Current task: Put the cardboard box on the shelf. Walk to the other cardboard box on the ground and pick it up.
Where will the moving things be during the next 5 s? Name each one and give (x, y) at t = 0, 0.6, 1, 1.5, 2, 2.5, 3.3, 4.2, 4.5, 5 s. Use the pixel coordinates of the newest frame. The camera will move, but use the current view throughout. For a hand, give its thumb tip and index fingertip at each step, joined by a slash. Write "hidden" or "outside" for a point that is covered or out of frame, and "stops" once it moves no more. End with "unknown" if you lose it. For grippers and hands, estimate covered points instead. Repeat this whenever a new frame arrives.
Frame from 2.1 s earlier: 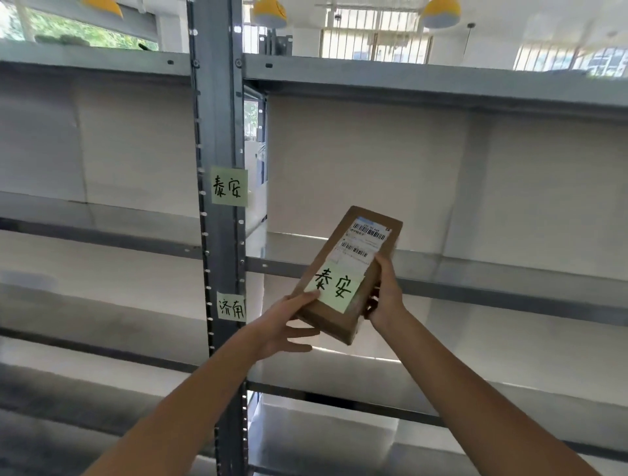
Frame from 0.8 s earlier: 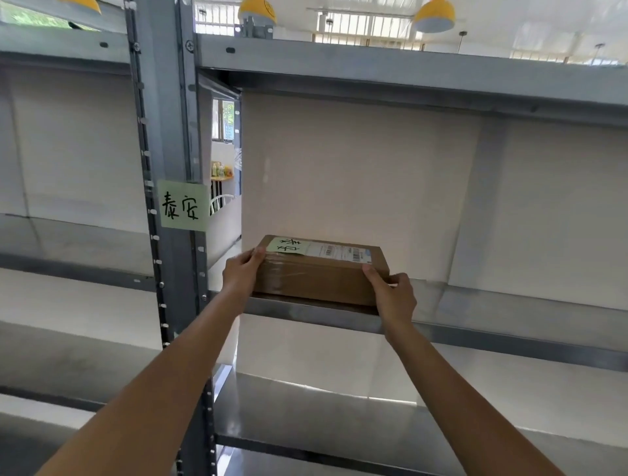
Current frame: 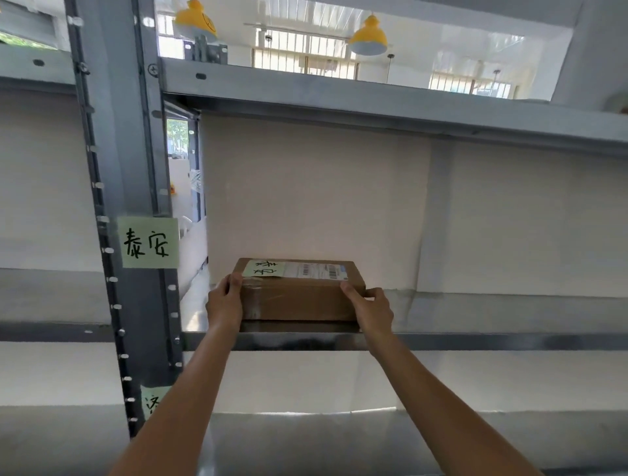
left hand: (236, 271)/(240, 274) (370, 276)/(365, 260) outside/(619, 287) outside unknown
right hand: (345, 281)/(360, 289) (453, 326)/(471, 286) outside unknown

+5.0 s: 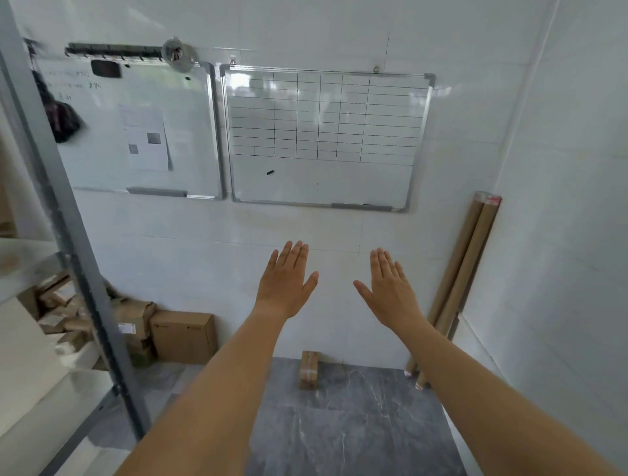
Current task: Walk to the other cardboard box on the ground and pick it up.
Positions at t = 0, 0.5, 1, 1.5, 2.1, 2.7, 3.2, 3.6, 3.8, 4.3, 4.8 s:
cardboard box with 济南 label: (309, 370) (309, 370) (309, 370) (309, 370) (309, 370) (309, 370) (309, 370) (309, 371) (309, 370) (304, 355) (303, 309)
left hand: (315, 269)/(302, 241) (302, 245)/(294, 226) (305, 249)/(299, 234) (314, 255)/(308, 246) (299, 286)/(293, 282) (302, 336)/(295, 339) (305, 357)/(304, 358) (304, 361)/(305, 360) (304, 361)/(305, 360) (298, 344)/(298, 344) (294, 298)/(296, 299)
right hand: (357, 279)/(378, 249) (337, 253)/(354, 232) (334, 252)/(349, 238) (336, 259)/(346, 255) (321, 292)/(329, 293) (320, 342)/(325, 347) (313, 362)/(313, 364) (312, 361)/(312, 364) (311, 359)/(312, 363) (306, 342)/(308, 348) (308, 297)/(306, 302)

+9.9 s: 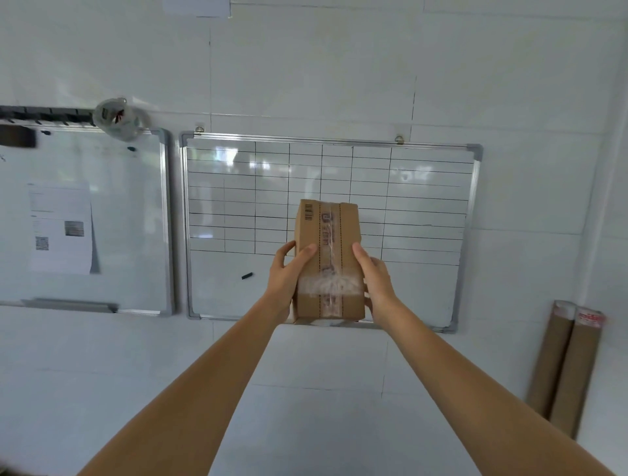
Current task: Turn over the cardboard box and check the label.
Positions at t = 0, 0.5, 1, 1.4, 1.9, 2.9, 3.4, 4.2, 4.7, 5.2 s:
cardboard box with 济南 label: (329, 261) (334, 263) (336, 263) (333, 276) (325, 292) (326, 278) (321, 276) (325, 285) (340, 266) (336, 275)
left hand: (315, 247)/(300, 244) (316, 246)/(309, 247) (333, 248)/(312, 249) (331, 257)/(320, 268) (320, 267)/(327, 284) (285, 264)/(287, 278) (282, 254)/(256, 268) (313, 261)/(317, 264) (317, 241)/(325, 248) (312, 250)/(322, 259)
right hand: (348, 242)/(350, 258) (355, 242)/(346, 256) (331, 244)/(360, 252) (349, 247)/(355, 261) (341, 250)/(349, 264) (368, 263)/(365, 271) (354, 271)/(351, 275) (328, 270)/(329, 282) (363, 240)/(348, 259) (363, 246)/(344, 267)

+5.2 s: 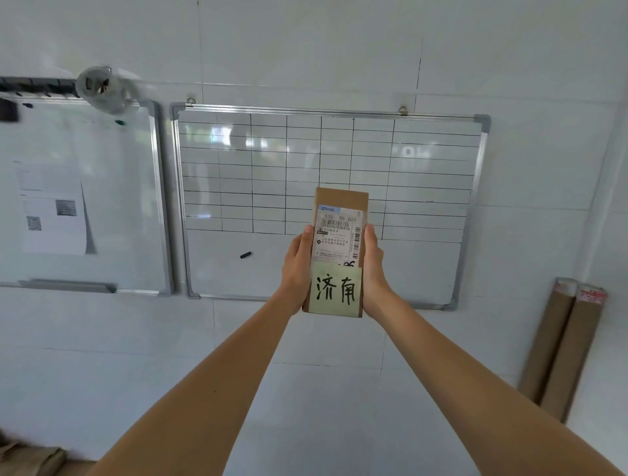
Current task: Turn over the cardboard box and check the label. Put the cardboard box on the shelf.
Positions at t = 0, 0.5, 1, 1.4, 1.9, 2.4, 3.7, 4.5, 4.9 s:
cardboard box with 济南 label: (337, 252) (286, 271) (200, 291) (159, 299) (91, 360) hidden hidden hidden hidden
left hand: (311, 225)/(322, 235) (262, 237)/(271, 253) (171, 254)/(181, 268) (129, 264)/(132, 279) (53, 314)/(28, 347) unknown
right hand: (365, 221)/(345, 244) (310, 238)/(282, 254) (218, 250)/(195, 270) (183, 254)/(152, 275) (110, 295)/(61, 342) unknown

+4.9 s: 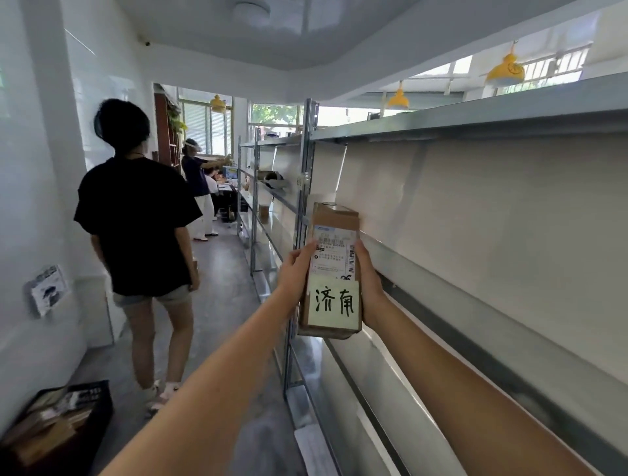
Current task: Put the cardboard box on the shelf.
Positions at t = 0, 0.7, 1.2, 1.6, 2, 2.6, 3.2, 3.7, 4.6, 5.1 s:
cardboard box with 济南 label: (332, 275) (298, 256) (283, 235) (282, 220) (276, 215) (282, 219) (284, 230) (270, 241) (298, 268) (312, 269)
left hand: (318, 238)/(314, 255) (285, 230)/(284, 242) (272, 214)/(275, 225) (274, 202)/(277, 214) (268, 198)/(271, 209) (279, 204)/(282, 216) (282, 213)/(290, 228) (271, 222)/(277, 241) (294, 250)/(293, 264) (309, 256)/(309, 261)
right hand: (350, 240)/(332, 257) (313, 233)/(299, 247) (295, 216)/(286, 229) (290, 200)/(285, 216) (285, 197)/(279, 212) (286, 200)/(290, 220) (293, 217)/(290, 230) (276, 225)/(289, 242) (313, 264)/(311, 271) (323, 272)/(320, 276)

